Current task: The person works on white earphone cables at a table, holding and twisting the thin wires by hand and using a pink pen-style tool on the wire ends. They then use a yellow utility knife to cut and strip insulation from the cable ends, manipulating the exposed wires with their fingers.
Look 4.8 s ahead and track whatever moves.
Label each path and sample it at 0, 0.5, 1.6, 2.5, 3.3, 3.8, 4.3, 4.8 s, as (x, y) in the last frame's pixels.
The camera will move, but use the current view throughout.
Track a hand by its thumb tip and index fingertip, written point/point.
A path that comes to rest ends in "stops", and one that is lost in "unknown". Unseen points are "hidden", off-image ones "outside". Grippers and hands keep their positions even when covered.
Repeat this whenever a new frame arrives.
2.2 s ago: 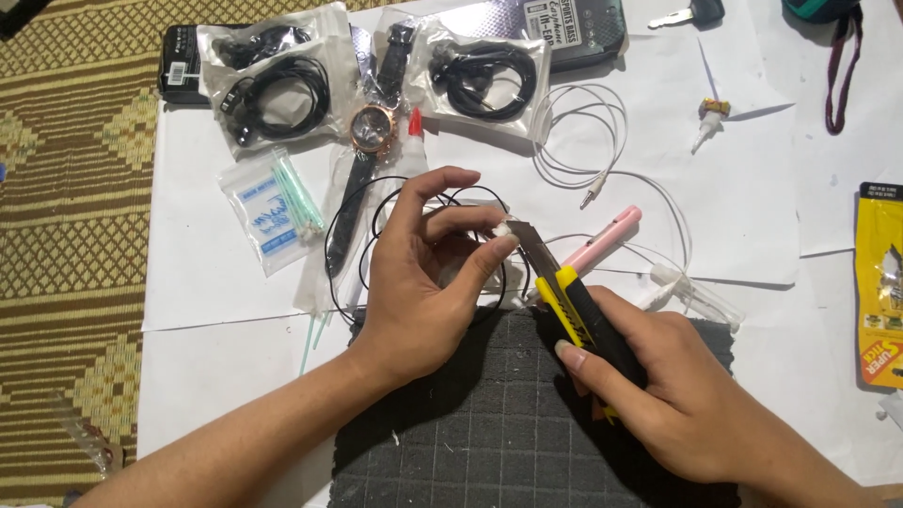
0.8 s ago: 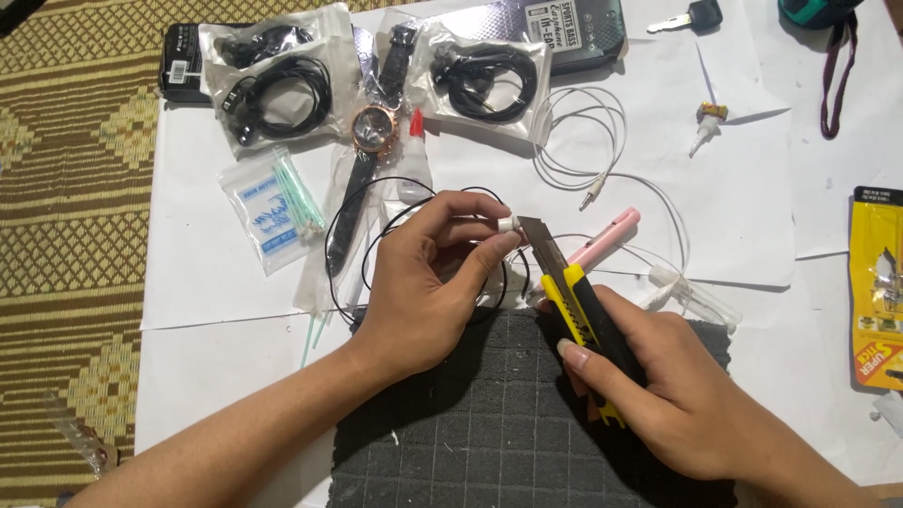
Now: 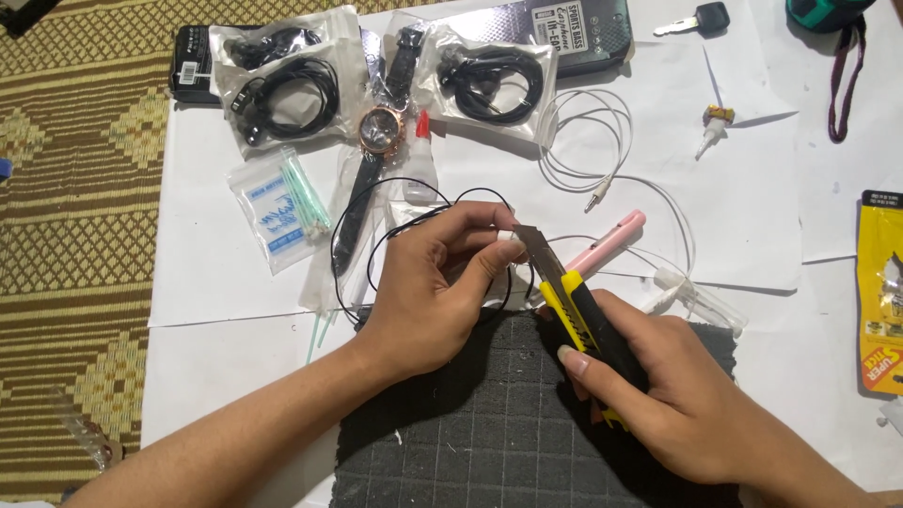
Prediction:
yellow and black utility knife: (578, 319) (587, 310) (671, 231) (616, 220) (613, 221) (586, 264) (595, 300) (576, 326)
white wired earphone: (508, 237) (517, 235) (535, 270) (537, 281) (542, 271) (516, 240) (527, 222) (527, 226)
left hand: (511, 252)/(522, 227) (513, 260)/(524, 224) (523, 283)/(532, 272) (522, 289)/(529, 278) (533, 285)/(533, 278) (531, 266)/(536, 261) (514, 234)/(540, 234) (523, 245)/(543, 222)
right hand: (572, 362)/(549, 339) (576, 360)/(547, 316) (598, 289)/(611, 243) (557, 283)/(572, 235) (561, 281)/(568, 239) (564, 291)/(544, 283) (573, 359)/(548, 298) (559, 376)/(535, 332)

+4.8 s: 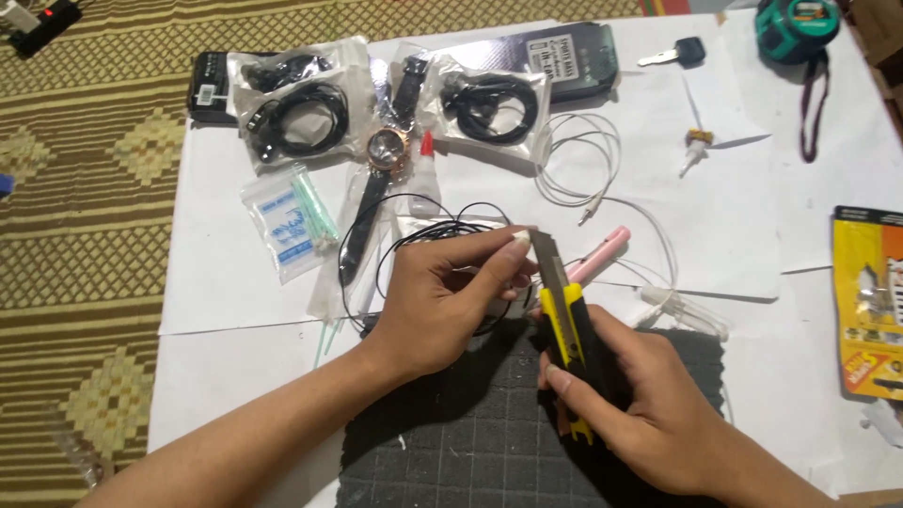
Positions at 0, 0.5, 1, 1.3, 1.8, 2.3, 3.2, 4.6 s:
left hand: (519, 255)/(537, 235) (512, 249)/(530, 240) (504, 246)/(528, 239) (503, 244)/(527, 242) (512, 246)/(530, 243) (522, 270)/(530, 258) (510, 271)/(530, 258) (503, 238)/(524, 252)
right hand: (553, 379)/(530, 338) (549, 374)/(520, 320) (548, 385)/(530, 371) (545, 381)/(529, 369) (550, 377)/(534, 364) (561, 368)/(547, 270) (560, 360)/(535, 294) (555, 367)/(531, 305)

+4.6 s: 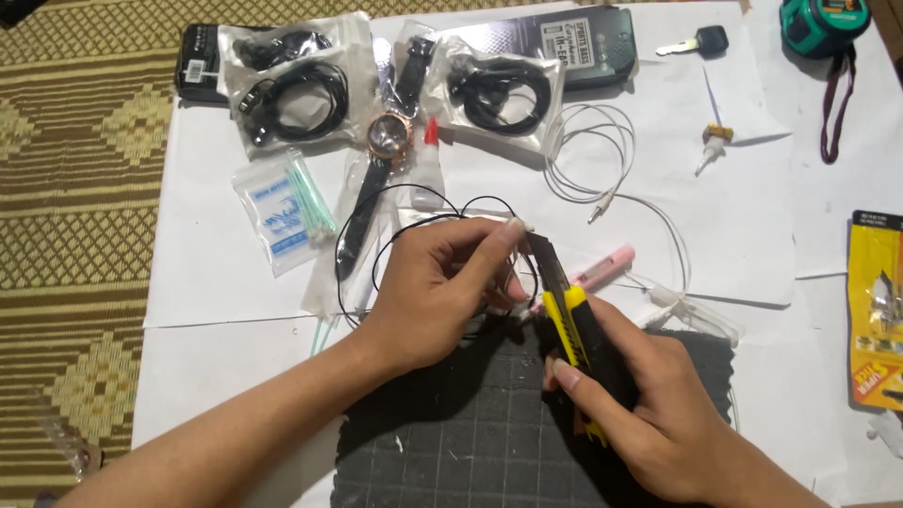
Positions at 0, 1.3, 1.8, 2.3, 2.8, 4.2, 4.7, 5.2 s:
yellow and black utility knife: (574, 333) (569, 324) (577, 312) (581, 321) (588, 314) (625, 229) (610, 239) (623, 241)
white wired earphone: (518, 226) (514, 222) (528, 229) (527, 230) (536, 253) (560, 278) (556, 280) (546, 265)
left hand: (515, 235)/(536, 250) (521, 251)/(529, 270) (524, 255)/(536, 275) (522, 252)/(533, 270) (527, 246)/(529, 299) (536, 297)/(553, 248) (557, 301)/(564, 267) (523, 270)/(534, 251)
right hand: (564, 374)/(540, 306) (560, 365)/(536, 297) (568, 350)/(538, 286) (570, 361)/(544, 301) (573, 355)/(549, 309) (567, 269)/(570, 217) (560, 259)/(566, 200) (573, 250)/(575, 208)

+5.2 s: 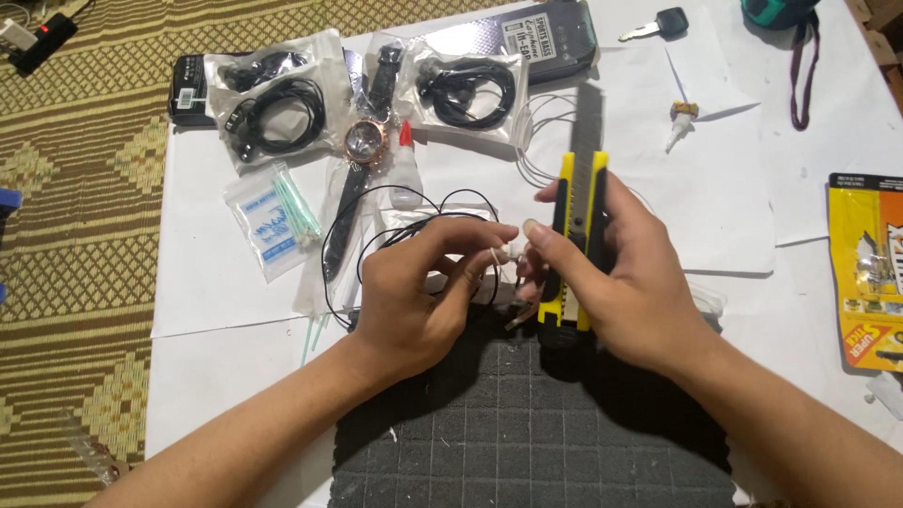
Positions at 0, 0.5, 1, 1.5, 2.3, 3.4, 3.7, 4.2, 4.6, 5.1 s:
yellow and black utility knife: (577, 223) (553, 266) (585, 254) (547, 273) (576, 236) (556, 245) (560, 247) (551, 238) (540, 248) (538, 250)
white wired earphone: (508, 253) (469, 226) (465, 227) (456, 223) (488, 239) (518, 265) (521, 271) (513, 271) (500, 270) (499, 274)
left hand: (489, 260)/(493, 239) (459, 236)/(447, 227) (464, 233)/(452, 226) (463, 237)/(452, 223) (474, 255)/(472, 234) (500, 273)/(500, 263) (502, 274)/(503, 267) (501, 270)/(508, 262) (491, 277)/(507, 263) (493, 278)/(509, 267)
right hand: (531, 235)/(532, 196) (522, 291)/(503, 253) (553, 281)/(542, 262) (535, 308)/(531, 299) (551, 266)/(553, 266) (525, 293)/(522, 249) (534, 299)/(527, 256) (521, 293)/(523, 259) (518, 304)/(521, 271) (526, 304)/(518, 272)

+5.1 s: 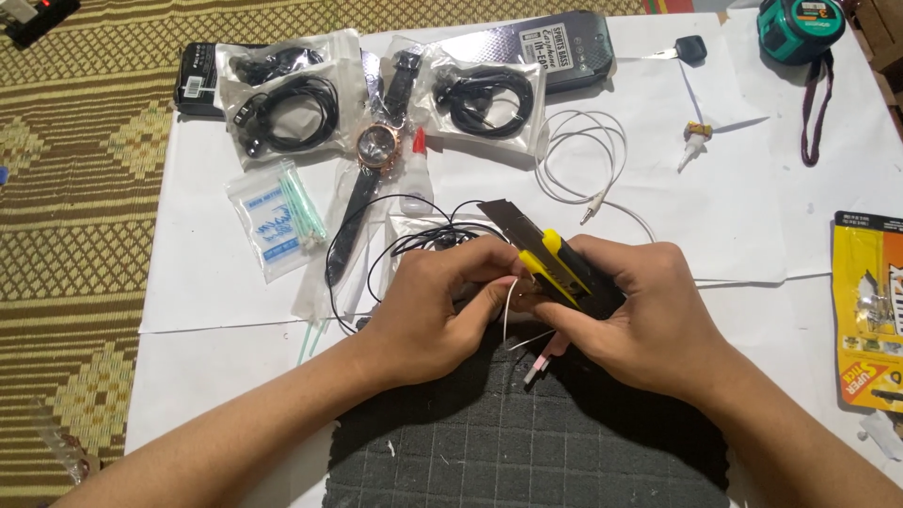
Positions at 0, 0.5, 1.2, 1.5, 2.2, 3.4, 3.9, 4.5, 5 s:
yellow and black utility knife: (556, 262) (553, 265) (553, 268) (575, 255) (574, 258) (585, 236) (556, 256) (535, 261) (614, 197)
white wired earphone: (515, 285) (518, 293) (520, 295) (529, 282) (527, 277) (523, 273) (523, 281) (514, 299) (526, 259)
left hand: (509, 288)/(527, 278) (503, 294)/(523, 283) (503, 294)/(524, 279) (508, 284)/(524, 273) (509, 274)/(519, 262) (506, 269)/(517, 258) (509, 280)/(520, 264) (508, 273)/(513, 260) (509, 271)/(517, 256)
right hand: (540, 317)/(534, 284) (531, 319)/(528, 295) (534, 321)/(530, 298) (536, 312)/(540, 283) (542, 308)/(535, 260) (536, 288)/(539, 254) (542, 305)/(544, 296) (520, 282)/(547, 295) (574, 240)/(584, 239)

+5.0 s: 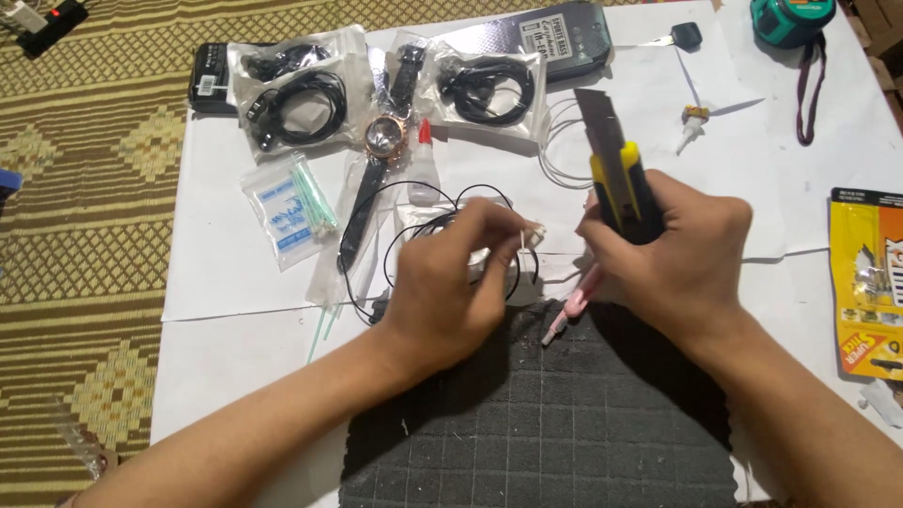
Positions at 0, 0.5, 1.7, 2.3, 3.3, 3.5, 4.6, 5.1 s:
yellow and black utility knife: (618, 175) (599, 212) (603, 196) (631, 187) (633, 210) (637, 239) (601, 255) (619, 240)
white wired earphone: (533, 236) (546, 237) (544, 229) (603, 403) (547, 281) (537, 266) (547, 281) (566, 254)
left hand: (516, 248)/(524, 232) (535, 240)/(541, 220) (520, 241)/(554, 215) (595, 417)/(588, 387) (543, 291)/(546, 285) (531, 273)/(527, 263) (536, 279)/(530, 293) (558, 308)/(563, 244)
right hand: (579, 218)/(589, 216) (549, 260)/(555, 237) (557, 252)/(561, 229) (584, 224)/(590, 212) (583, 249)/(593, 237) (570, 286)/(596, 280) (549, 311)/(552, 272) (576, 257)/(575, 267)

